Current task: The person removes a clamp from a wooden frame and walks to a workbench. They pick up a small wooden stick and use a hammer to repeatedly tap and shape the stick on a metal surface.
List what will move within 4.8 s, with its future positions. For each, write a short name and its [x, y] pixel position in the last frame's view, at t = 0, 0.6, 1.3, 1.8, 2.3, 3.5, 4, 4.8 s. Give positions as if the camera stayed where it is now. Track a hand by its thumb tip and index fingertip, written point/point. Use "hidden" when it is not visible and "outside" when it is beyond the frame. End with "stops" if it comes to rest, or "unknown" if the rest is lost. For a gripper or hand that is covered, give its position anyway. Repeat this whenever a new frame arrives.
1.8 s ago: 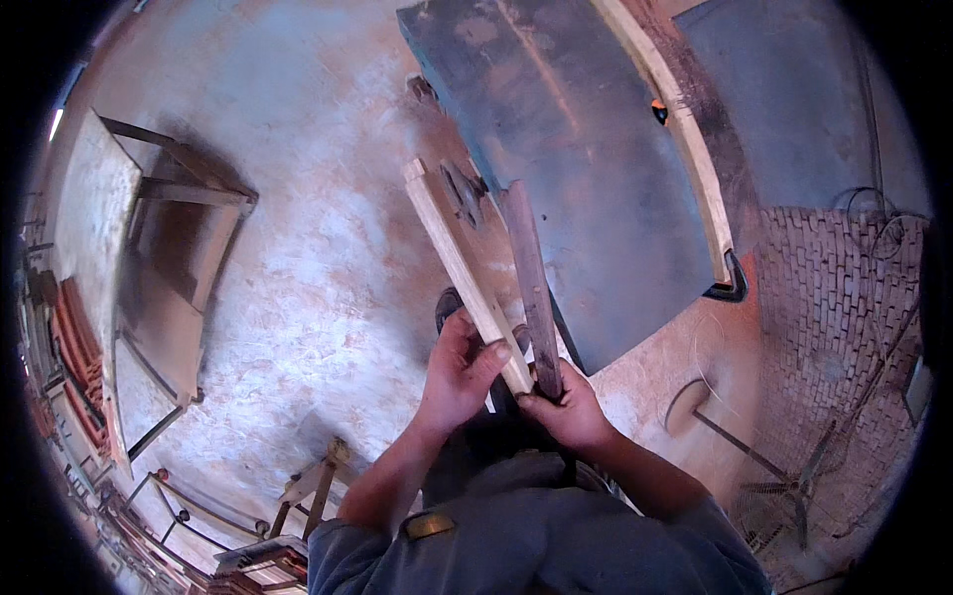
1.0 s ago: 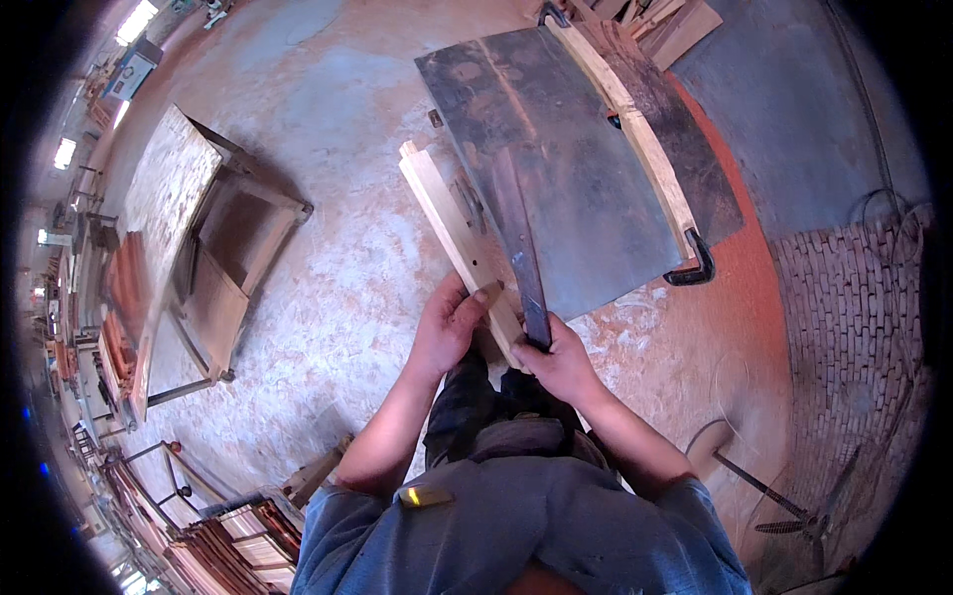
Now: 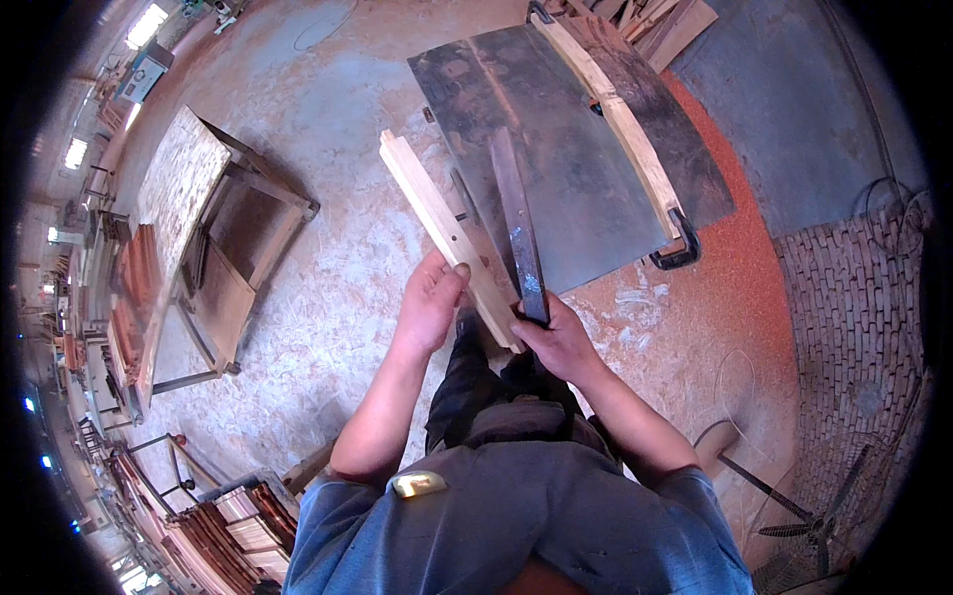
pale wooden rail with tenoned ends: [451, 241] [454, 231] [494, 223] [561, 214] [547, 250] [552, 260] [559, 240] [571, 224]
dark flat push stick: [520, 226] [534, 229] [534, 237] [589, 230] [584, 261] [584, 273] [587, 254] [590, 250]
left hand: [464, 267]/[476, 252] [467, 250]/[480, 240] [514, 266]/[507, 248] [444, 247]/[436, 234] [449, 250]/[451, 235] [442, 267]/[444, 256] [441, 237]/[444, 227] [590, 265]/[588, 254]
right hand: [514, 324]/[519, 308] [525, 320]/[529, 310] [531, 321]/[541, 295] [566, 297]/[578, 283] [553, 317]/[569, 295] [548, 319]/[567, 302] [554, 309]/[571, 290] [593, 316]/[603, 301]

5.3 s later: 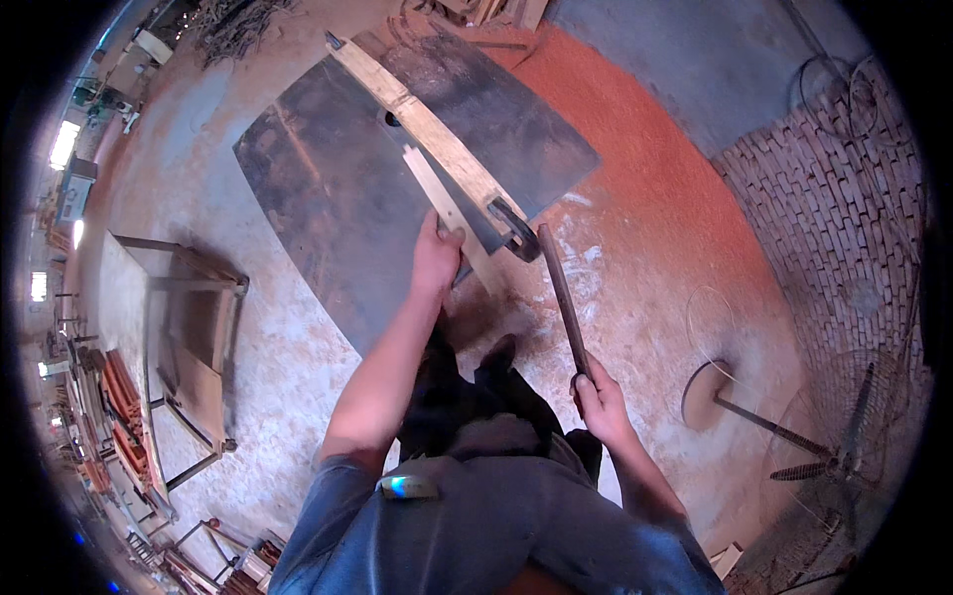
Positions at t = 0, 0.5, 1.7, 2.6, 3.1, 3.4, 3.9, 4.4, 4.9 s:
pale wooden rail with tenoned ends: [453, 217] [454, 198] [392, 125] [347, 91] [363, 144] [423, 224] [446, 208] [449, 189] [429, 166]
dark flat push stick: [566, 309] [541, 334] [453, 212] [396, 171] [561, 218] [602, 262] [568, 334] [530, 323] [504, 284]
left hand: [459, 233]/[456, 214] [460, 205]/[442, 200] [393, 125]/[382, 133] [347, 95]/[354, 96] [356, 185]/[362, 168] [407, 229]/[422, 208] [447, 213]/[431, 200] [454, 193]/[431, 182] [430, 170]/[410, 164]
right hand: [578, 377]/[576, 352] [567, 393]/[568, 370] [478, 271]/[486, 250] [425, 221]/[434, 205] [547, 311]/[547, 298] [584, 344]/[585, 330] [578, 406]/[578, 384] [558, 385]/[560, 361] [530, 343]/[533, 320]

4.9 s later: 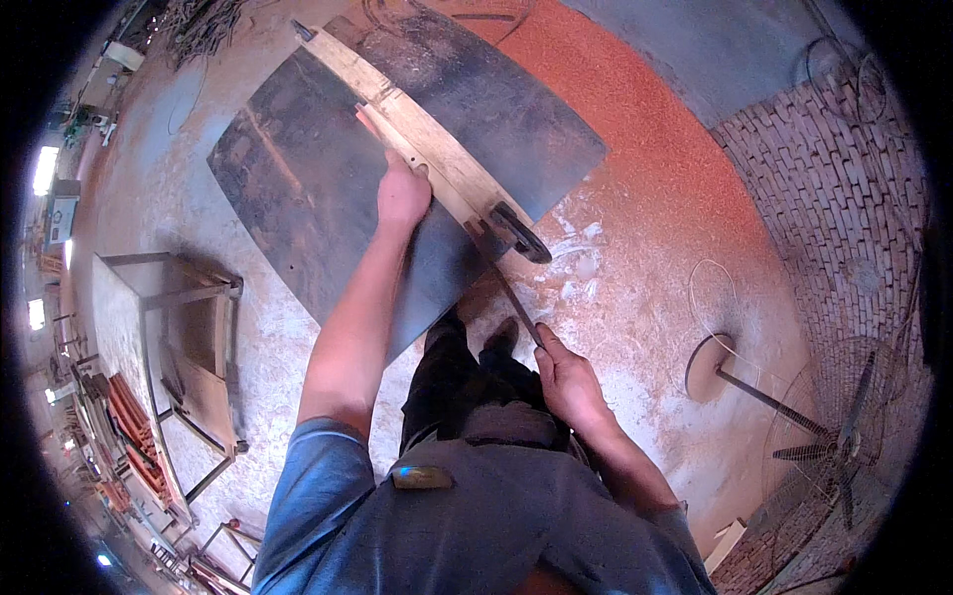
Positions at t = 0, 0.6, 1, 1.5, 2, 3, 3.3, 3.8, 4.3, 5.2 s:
pale wooden rail with tenoned ends: [418, 164] [361, 109] [332, 79] [339, 145] [440, 187] [424, 171] [388, 135] [341, 90] [299, 103] [204, 385]
dark flat push stick: [509, 292] [427, 194] [384, 146] [494, 265] [551, 333] [514, 300] [468, 242] [400, 163] [425, 247] [397, 329]
left hand: [420, 168]/[397, 162] [361, 104]/[348, 108] [334, 79]/[319, 81] [347, 158]/[352, 140] [452, 210]/[433, 198] [436, 184]/[407, 177] [396, 142]/[376, 143] [347, 91]/[332, 99] [312, 127]/[322, 109] [246, 421]/[231, 384]
right hand: [540, 354]/[541, 328] [457, 252]/[465, 234] [402, 189]/[415, 178] [530, 337]/[529, 310] [585, 400]/[584, 373] [544, 361]/[547, 338] [502, 305]/[506, 281] [423, 209]/[431, 196] [465, 299]/[467, 277] [451, 369]/[444, 345]

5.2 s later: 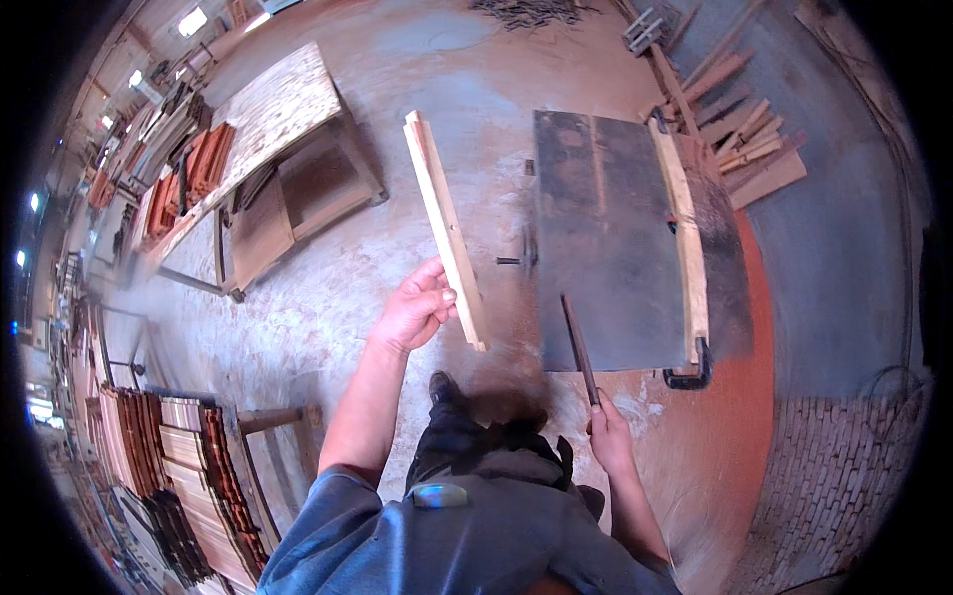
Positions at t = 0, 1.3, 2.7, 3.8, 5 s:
pale wooden rail with tenoned ends: [445, 229] [258, 154] hidden hidden [201, 176]
dark flat push stick: [581, 353] [412, 190] [407, 245] [405, 321] [343, 330]
left hand: [452, 294]/[461, 256] [273, 190]/[271, 197] [269, 316]/[271, 315] [337, 352]/[336, 357] [199, 466]/[191, 477]
right hand: [596, 408]/[597, 390] [413, 217]/[421, 210] [404, 269]/[412, 271] [406, 344]/[410, 346] [364, 342]/[366, 336]

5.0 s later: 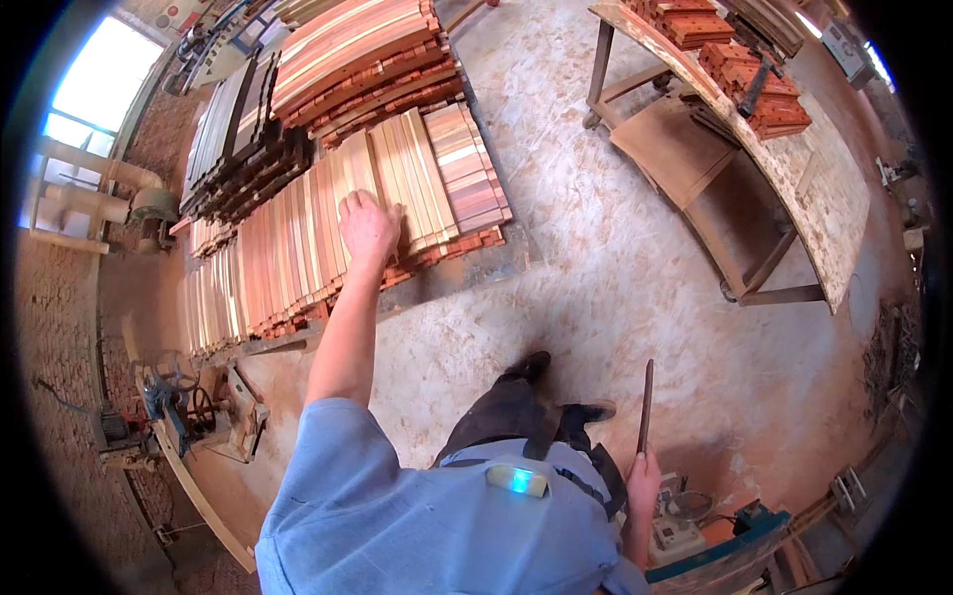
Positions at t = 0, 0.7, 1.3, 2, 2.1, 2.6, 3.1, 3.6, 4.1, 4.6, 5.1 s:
dark flat push stick: [645, 412] [637, 453] outside outside outside outside outside outside outside outside outside
pale wooden rail with tenoned ends: [366, 190] [566, 218] [644, 581] outside outside outside [701, 589] [737, 569] outside outside outside
left hand: [389, 208]/[361, 193] [551, 244]/[562, 230] [631, 582]/[638, 578] outside outside outside [695, 592]/[700, 583] [732, 572]/[743, 561] outside outside outside
right hand: [640, 455]/[642, 442] [615, 498]/[624, 484] outside outside outside outside outside outside outside outside outside

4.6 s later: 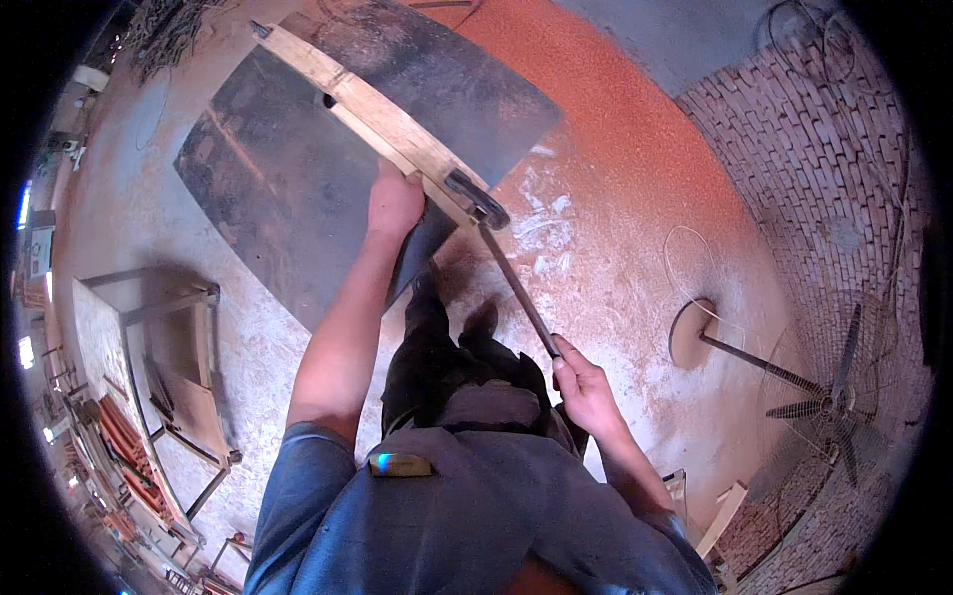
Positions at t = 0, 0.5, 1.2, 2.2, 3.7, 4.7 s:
dark flat push stick: [520, 293] [498, 273] [387, 161] [524, 251] [359, 146] [525, 271]
pale wooden rail with tenoned ends: [402, 164] [393, 156] [316, 94] [396, 175] [300, 84] [403, 165]
left hand: [414, 172]/[395, 165] [406, 167]/[388, 162] [321, 94]/[318, 97] [412, 195]/[396, 177] [304, 83]/[296, 90] [414, 179]/[398, 174]
right hand: [558, 362]/[555, 337] [535, 333]/[535, 307] [418, 214]/[425, 195] [554, 325]/[551, 302] [384, 188]/[395, 176] [563, 340]/[558, 314]

